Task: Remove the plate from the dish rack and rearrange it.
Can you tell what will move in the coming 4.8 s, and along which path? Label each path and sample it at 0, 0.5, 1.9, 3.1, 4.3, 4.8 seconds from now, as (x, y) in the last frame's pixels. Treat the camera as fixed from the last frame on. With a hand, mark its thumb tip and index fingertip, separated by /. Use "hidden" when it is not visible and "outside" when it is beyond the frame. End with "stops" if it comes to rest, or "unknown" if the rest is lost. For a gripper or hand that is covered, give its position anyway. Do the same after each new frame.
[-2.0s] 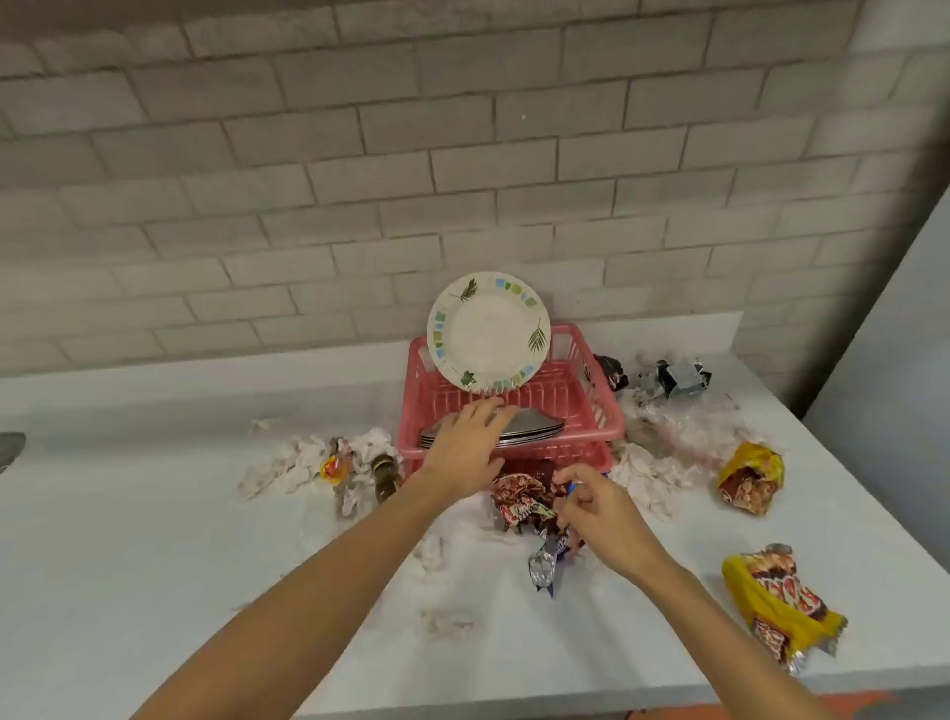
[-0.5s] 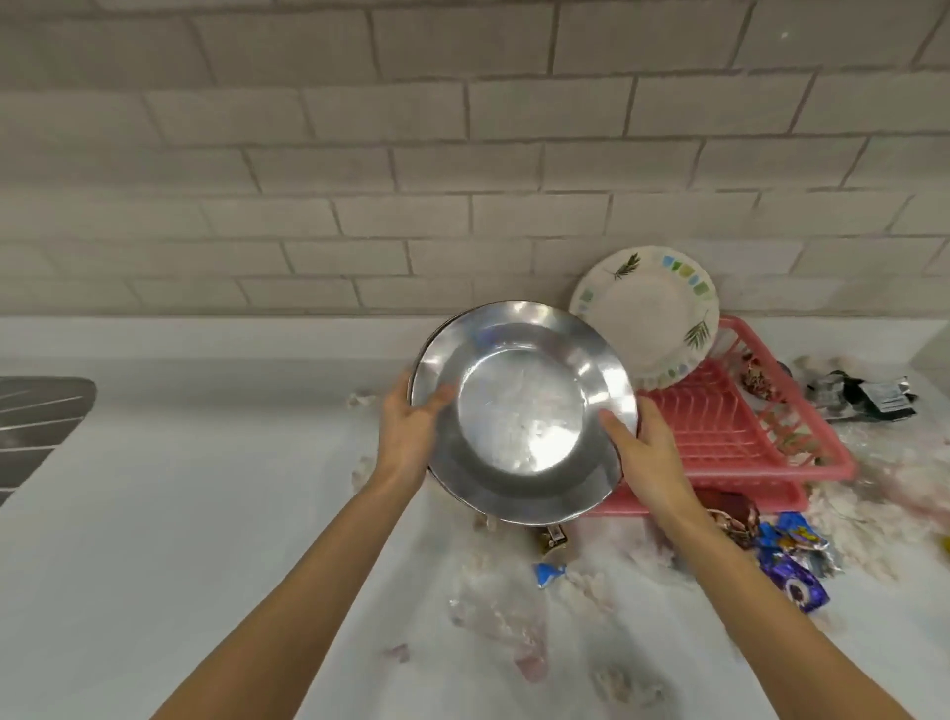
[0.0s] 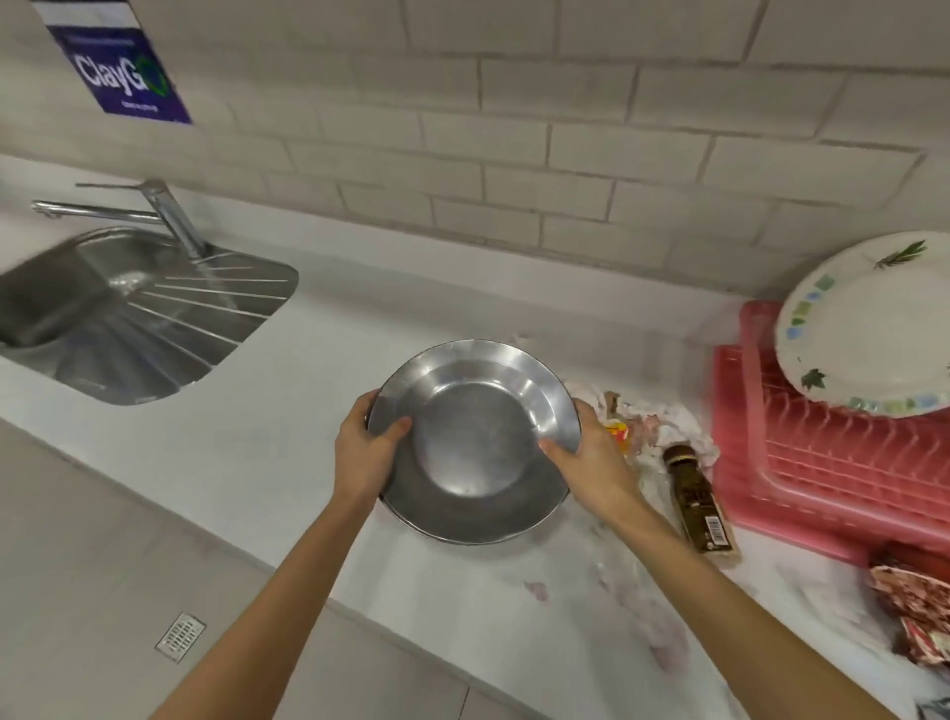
white leaf-patterned plate: (879, 324) (879, 324) (879, 324) (909, 327) (924, 365) (946, 402)
stainless steel plate: (472, 441) (402, 506) (651, 445) stops
left hand: (406, 420)/(390, 393) (346, 504)/(329, 487) (598, 498)/(628, 489) (860, 348)/(865, 318) (866, 301)/(874, 317) (777, 335)/(791, 336)
right hand: (542, 434)/(557, 398) (471, 488)/(488, 460) (685, 518)/(675, 518) outside outside outside

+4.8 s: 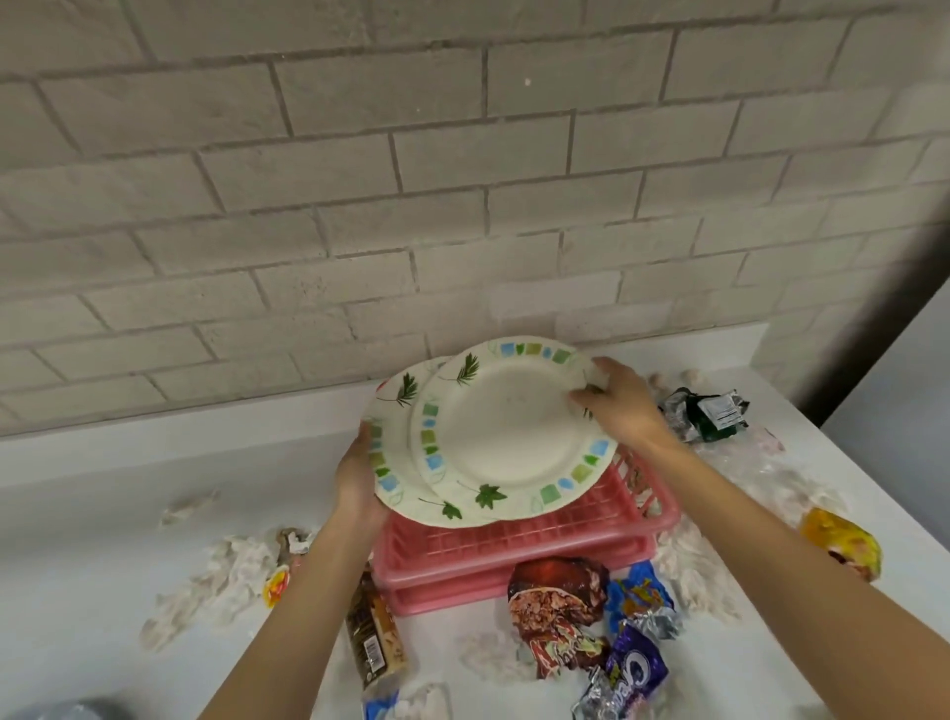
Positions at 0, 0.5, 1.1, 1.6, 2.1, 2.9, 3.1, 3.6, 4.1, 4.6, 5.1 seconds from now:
white leaf-patterned plate: (514, 428) (630, 358) (602, 421) (600, 424) (602, 424) (615, 473) stops
white leaf-patterned plate: (408, 450) (422, 438) (428, 459) (432, 461) (443, 448) (516, 417) (561, 392) (586, 407) (581, 421) (567, 428) (566, 428)
left hand: (372, 429)/(394, 418) (338, 420)/(355, 418) (348, 431)/(364, 433) (353, 429)/(369, 434) (356, 421)/(378, 421) (432, 440)/(443, 432) (473, 492)/(473, 474) (511, 559)/(513, 546) stops
right hand: (574, 395)/(575, 369) (674, 303)/(668, 257) (637, 378)/(623, 315) (632, 388)/(620, 324) (608, 358)/(606, 297) (575, 361)/(566, 343) (605, 331)/(593, 313) (612, 349)/(609, 334) (600, 364)/(596, 349) (586, 376)/(583, 351) (586, 383)/(584, 348)

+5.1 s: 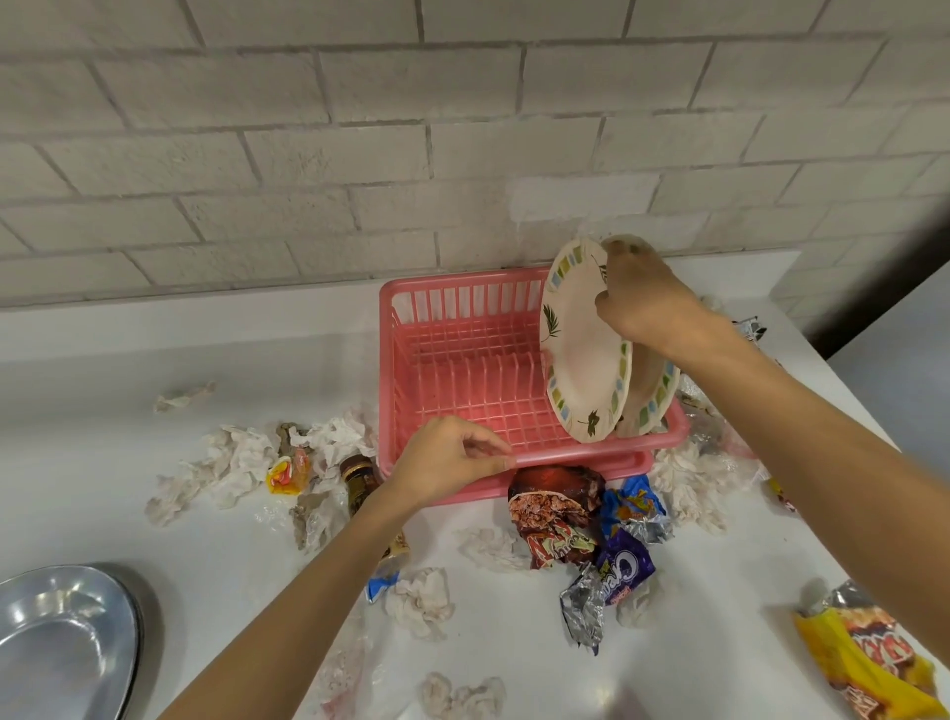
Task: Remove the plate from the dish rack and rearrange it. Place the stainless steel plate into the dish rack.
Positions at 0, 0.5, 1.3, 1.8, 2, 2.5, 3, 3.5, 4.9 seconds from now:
white leaf-patterned plate: (585, 341) (600, 351) (580, 377) stops
stainless steel plate: (53, 653) (53, 653) (53, 653) (53, 653) (55, 672) outside (264, 498) (509, 346) (537, 357)
left hand: (517, 462)/(515, 451) (520, 464)/(515, 454) (304, 613)/(316, 605) outside outside outside (116, 661)/(145, 707) (367, 474)/(378, 470) (462, 474)/(476, 455)
right hand: (613, 294)/(615, 257) (611, 307)/(619, 257) (374, 566)/(359, 565) (199, 712)/(181, 717) (193, 702)/(168, 712) (239, 669)/(215, 687) (312, 544)/(299, 538) (569, 390)/(555, 349) (568, 359)/(580, 332)

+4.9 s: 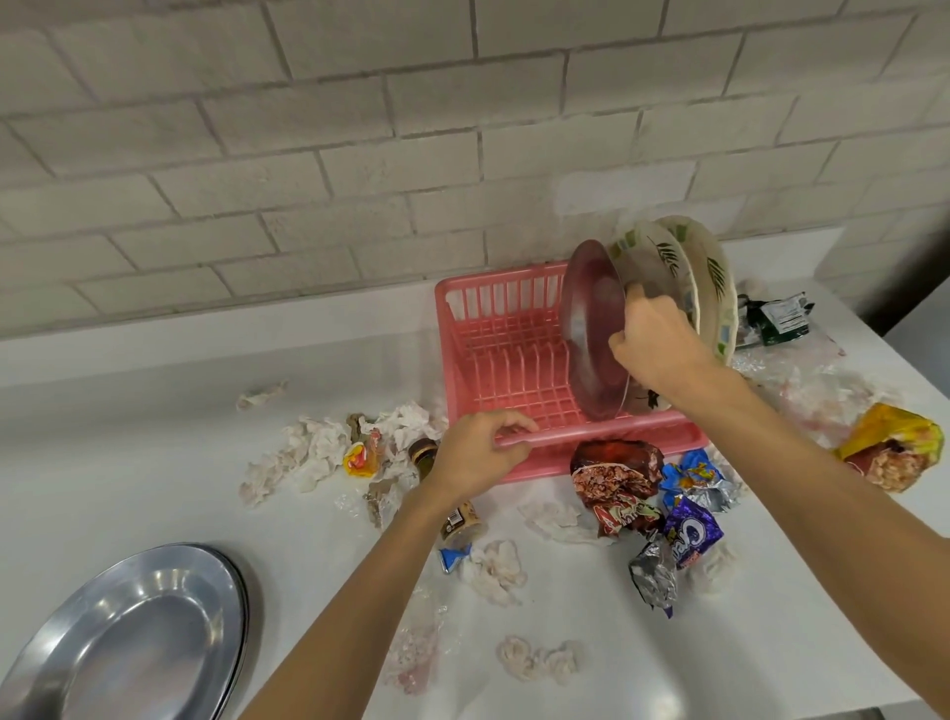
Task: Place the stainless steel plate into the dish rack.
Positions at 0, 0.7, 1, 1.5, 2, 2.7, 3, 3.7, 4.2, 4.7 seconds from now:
stainless steel plate: (597, 330) (600, 329) (587, 363) stops
stainless steel plate: (126, 646) (126, 646) (126, 646) (126, 646) (119, 693) (272, 515) (369, 459) (546, 279) (565, 315) (547, 335)
left hand: (529, 444)/(541, 427) (511, 425)/(526, 415) (480, 435)/(486, 412) (287, 601)/(292, 567) outside/(213, 680) (286, 565)/(293, 525) (371, 522)/(390, 482) (498, 438)/(494, 407) (502, 446)/(508, 429) (496, 447)/(506, 426)
right hand: (625, 331)/(633, 306) (607, 339)/(631, 285) (538, 410)/(536, 402) (386, 555)/(371, 545) (390, 591)/(404, 585) (393, 474)/(379, 496) (436, 398)/(405, 417) (593, 239)/(580, 243) (590, 246)/(559, 218) (555, 290)/(553, 277)

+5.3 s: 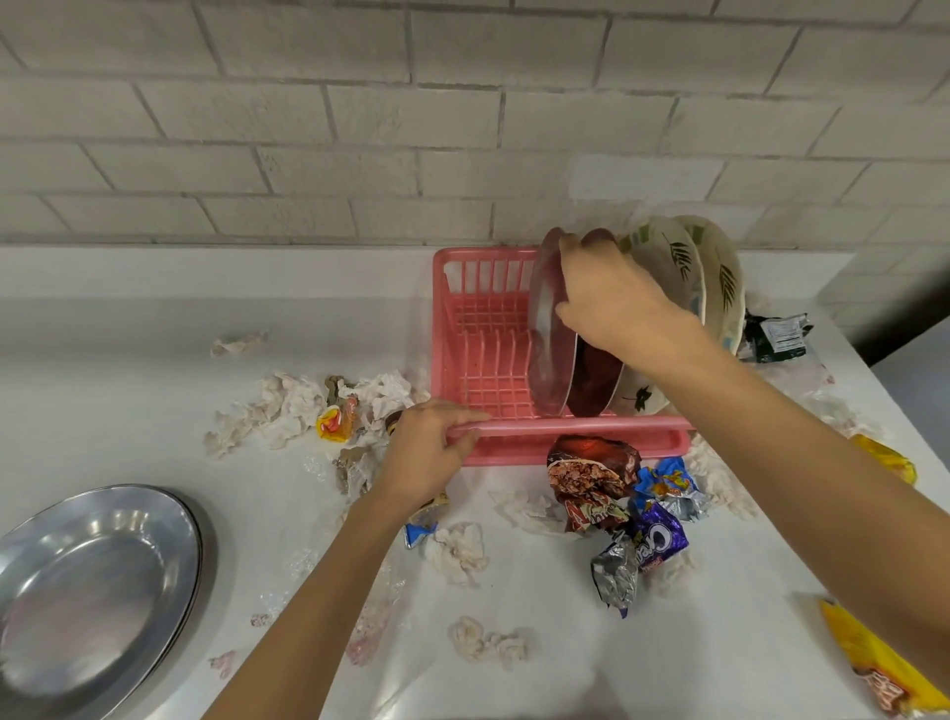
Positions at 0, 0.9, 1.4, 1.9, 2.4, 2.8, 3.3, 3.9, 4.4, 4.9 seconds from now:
stainless steel plate: (551, 324) (528, 363) stops
stainless steel plate: (82, 606) (82, 606) (64, 619) (105, 578) (323, 411) (490, 281) (526, 289) (512, 321) stops
left hand: (476, 431)/(491, 411) (273, 512)/(293, 496) (140, 699)/(147, 650) (105, 653)/(119, 616) (325, 516)/(348, 483) (446, 436)/(445, 414) (474, 438)/(482, 423) (465, 436)/(480, 425) (459, 432)/(479, 423) (452, 428)/(473, 417)
right hand: (574, 295)/(568, 233) (377, 500)/(374, 514) (280, 587)/(273, 590) (264, 535)/(265, 542) (391, 404)/(381, 406) (550, 263)/(536, 248) (548, 246)/(560, 226) (524, 280)/(533, 234) (541, 292)/(533, 245) (502, 317)/(504, 288)

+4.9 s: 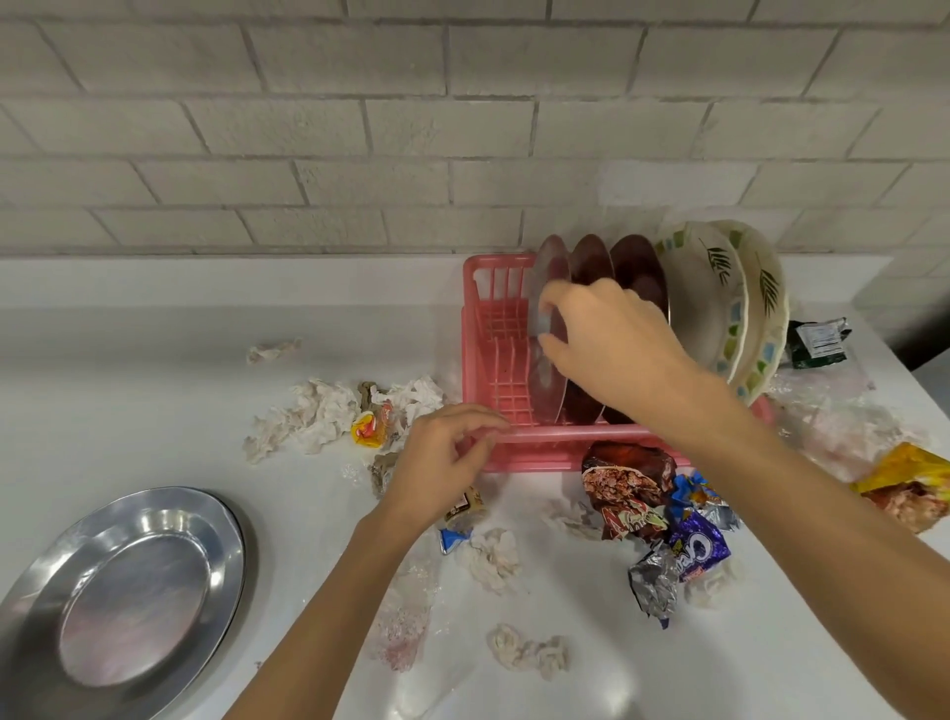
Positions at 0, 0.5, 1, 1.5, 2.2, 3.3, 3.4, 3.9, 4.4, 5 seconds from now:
stainless steel plate: (122, 606) (122, 606) (122, 606) (123, 618) (197, 548) (751, 284) (748, 247) (624, 241) (555, 315) (550, 330)
left hand: (491, 434)/(512, 423) (379, 479)/(397, 463) (235, 652)/(218, 606) (203, 668)/(205, 634) (223, 620)/(221, 581) (561, 392)/(547, 364) (575, 382)/(548, 359) (571, 404)/(553, 408) (568, 413)/(559, 395) (564, 417)/(556, 396)
right hand: (544, 324)/(545, 295) (431, 462)/(436, 478) (361, 527)/(375, 542) (376, 526)/(386, 540) (339, 481)/(333, 479) (848, 115)/(850, 123) (857, 84)/(907, 96) (665, 109)/(671, 76) (576, 241)/(569, 232) (595, 286)/(584, 285)

